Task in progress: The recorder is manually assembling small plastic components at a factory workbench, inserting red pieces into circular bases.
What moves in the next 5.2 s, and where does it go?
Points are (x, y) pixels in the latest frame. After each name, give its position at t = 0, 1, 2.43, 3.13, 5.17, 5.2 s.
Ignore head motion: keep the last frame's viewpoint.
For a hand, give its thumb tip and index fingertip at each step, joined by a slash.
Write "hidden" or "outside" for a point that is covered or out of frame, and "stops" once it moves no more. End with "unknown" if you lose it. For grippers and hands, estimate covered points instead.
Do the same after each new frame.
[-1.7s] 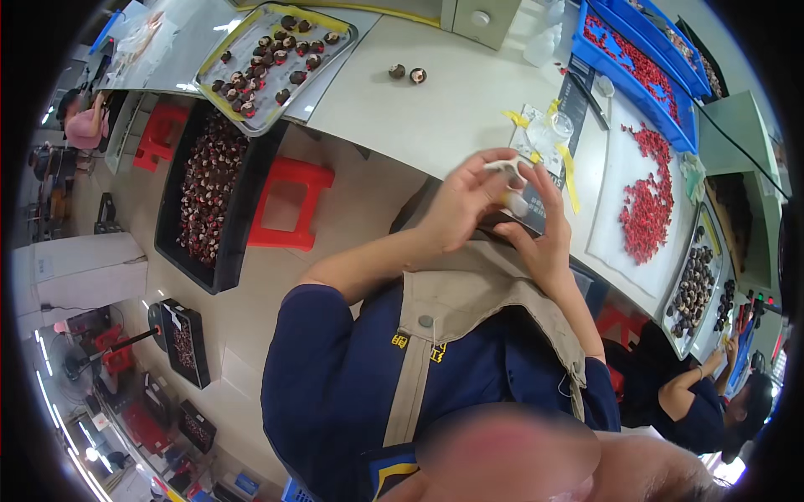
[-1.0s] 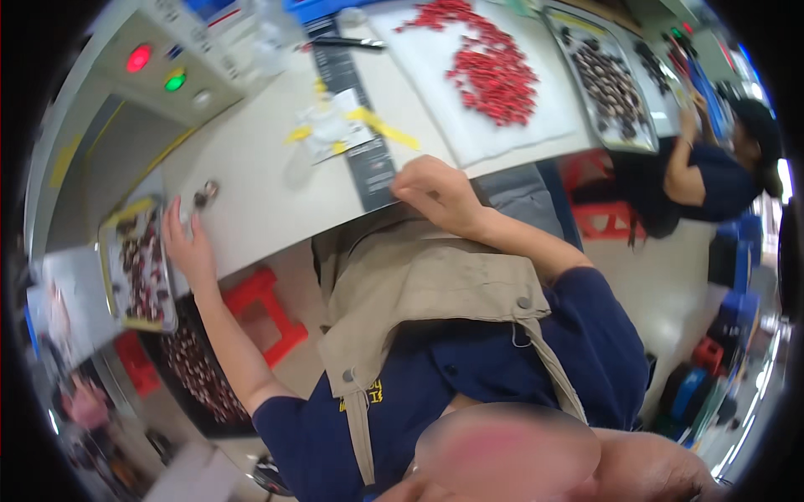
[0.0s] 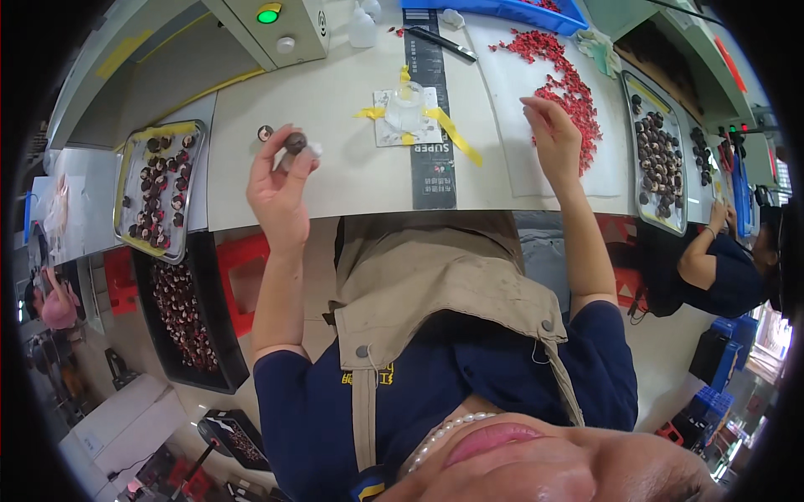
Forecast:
brown plastic doll head: (295, 142) (387, 166) hidden (394, 157) (426, 188) (428, 188)
small red plastic piece: hidden (426, 89) (416, 87) (403, 146) hidden hidden
left hand: (304, 154)/(287, 126) (381, 174)/(386, 152) unknown
right hand: (525, 113)/(527, 103) (432, 89)/(443, 89) (420, 86)/(434, 85) (410, 140)/(418, 141) (421, 200)/(428, 171) (422, 203)/(428, 172)

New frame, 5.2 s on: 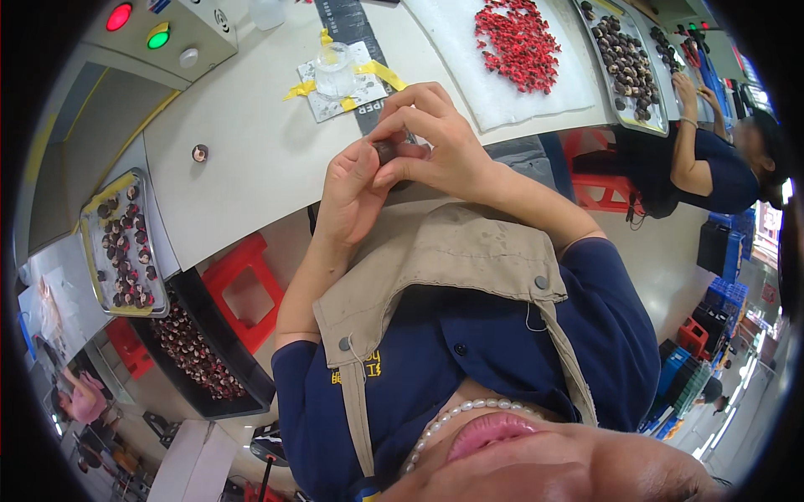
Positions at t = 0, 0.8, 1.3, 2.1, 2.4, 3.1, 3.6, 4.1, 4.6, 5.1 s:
brown plastic doll head: (386, 152) (117, 239) hidden hidden hidden hidden hidden hidden hidden hidden
brown plastic doll head: (200, 153) (200, 153) (198, 158) (292, 127) (313, 132) (315, 133) (316, 132) (332, 121) (340, 124) (341, 124)
small red plastic piece: hidden hidden hidden hidden (390, 37) (353, 50) (348, 52) (330, 105) (335, 117) hidden
left hand: (366, 145)/(405, 132) (124, 232)/(118, 231) (198, 168)/(189, 145) (300, 137)/(290, 109) (314, 139)/(310, 115) (313, 141)/(312, 118) (314, 140)/(311, 116) (323, 131)/(322, 102) (335, 131)/(332, 105) (340, 134)/(335, 109)
right hand: (384, 170)/(381, 135) (489, 47)/(494, 39) (465, 50)/(469, 49) (462, 37)/(469, 33) (395, 35)/(404, 33) (357, 48)/(370, 42) (352, 45)/(361, 40) (338, 95)/(353, 93) (340, 112)/(356, 107) (349, 125)/(358, 120)

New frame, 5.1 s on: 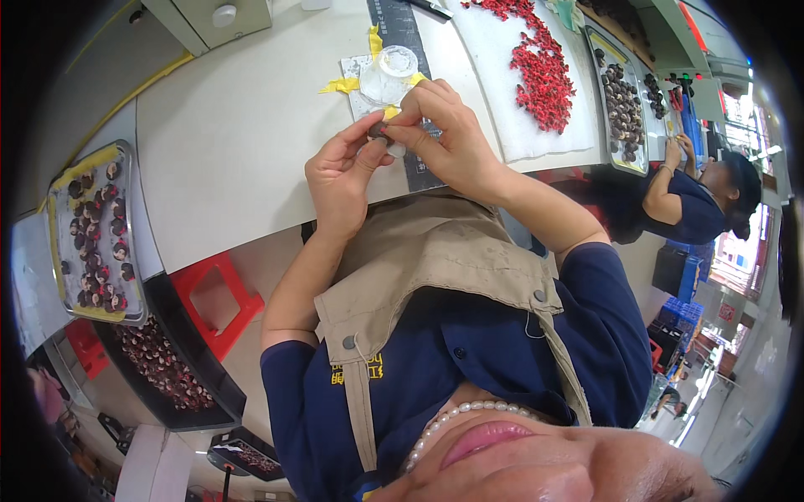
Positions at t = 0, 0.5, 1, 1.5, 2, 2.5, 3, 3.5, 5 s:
brown plastic doll head: (379, 132) (405, 149) (311, 136) (66, 202) (76, 185) stops
bunch of brown doll heads: hidden hidden hidden hidden outside (208, 5) (222, 31) (198, 44) (200, 97)
left hand: (383, 143)/(378, 115) (392, 143)/(427, 132) (288, 149)/(310, 116) (68, 203)/(51, 213) outside/(147, 4) outside outside outside (169, 78)/(169, 80)
right hand: (396, 137)/(408, 134) (402, 168)/(417, 132) (437, 170)/(467, 110) (443, 152)/(457, 123) (469, 147)/(471, 142) (466, 154)/(470, 146) (464, 153)/(468, 146) (429, 160)/(430, 152) (206, 146)/(206, 72)

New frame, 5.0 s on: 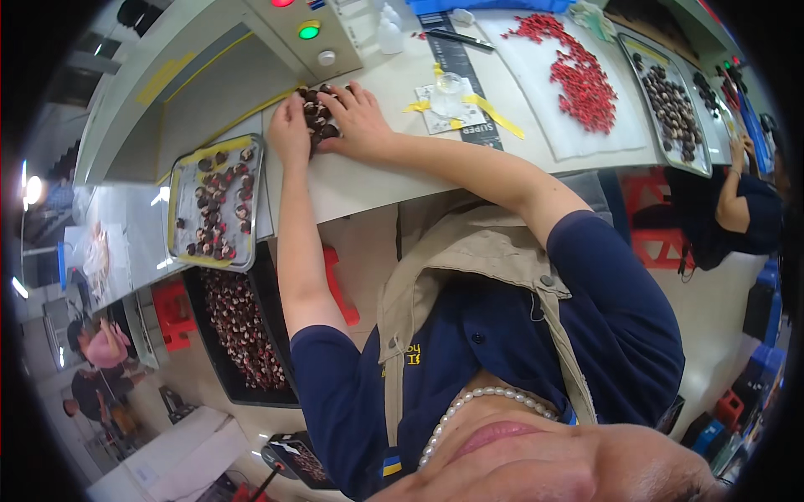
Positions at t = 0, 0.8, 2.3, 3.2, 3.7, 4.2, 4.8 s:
small white glue bottle: (391, 16) (391, 16) (508, 54) (483, 68) (478, 67) (476, 61) (431, 13)
left hand: (296, 95)/(295, 98) (373, 138)/(337, 106) (357, 127)/(332, 106) (360, 127)/(335, 110) unknown
right hand: (324, 146)/(324, 94) (444, 62)/(437, 55) (506, 63)/(505, 53) (485, 82)/(483, 63) (478, 81)/(477, 64) (480, 77)/(476, 57) (432, 22)/(441, 17)

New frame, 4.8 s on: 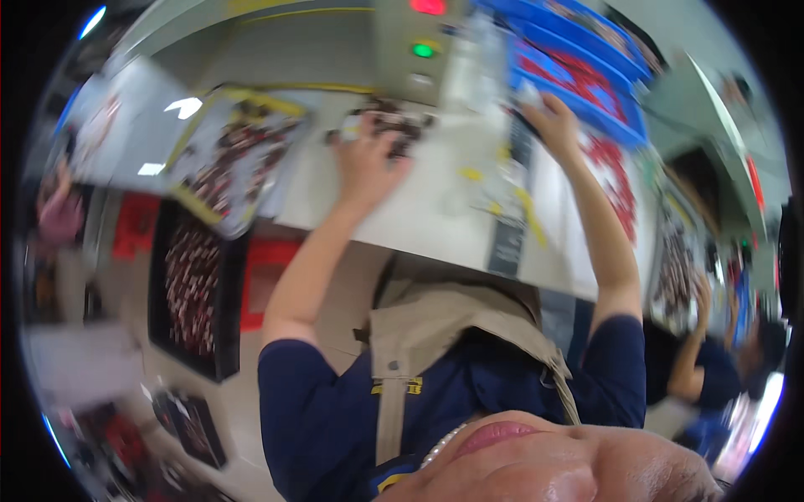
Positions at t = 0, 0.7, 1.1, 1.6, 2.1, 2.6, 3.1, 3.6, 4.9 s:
small white glue bottle: (530, 97) (508, 87) (498, 82) stops
left hand: (405, 162)/(396, 136) (422, 164)/(406, 135) (419, 165)/(404, 139) (416, 157)/(400, 133) (414, 158)/(401, 136) (423, 178)/(417, 158) (410, 162)/(406, 144) (399, 155)/(389, 140) (380, 150)/(377, 138)
right hand: (525, 104)/(534, 104) (511, 88)/(516, 81) (577, 172)/(579, 164) (598, 232)/(601, 228) (601, 229)/(605, 227) (597, 241)/(597, 234) (588, 237)/(589, 229) (579, 231)/(580, 225) (589, 234)/(595, 222)

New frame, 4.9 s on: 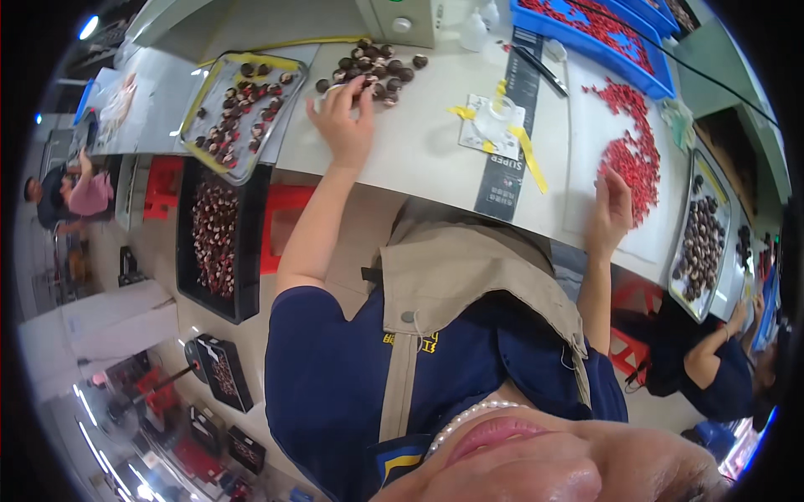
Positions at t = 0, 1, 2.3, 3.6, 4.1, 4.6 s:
brown plastic doll head: (356, 90) (471, 148) (469, 155) (475, 139) (479, 145) (477, 148)
small red plastic piece: hidden (593, 182) hidden hidden (548, 135) (508, 106)
left hand: (369, 93)/(364, 82) (460, 148)/(468, 128) (469, 162)/(479, 140) (468, 158)/(475, 131) (474, 150)/(485, 130) (469, 150)/(481, 134)
right hand: (601, 181)/(609, 169) (610, 186)/(588, 171) (565, 158)/(563, 155) (567, 163)/(563, 162) (552, 134)/(554, 133) (514, 107)/(521, 107)

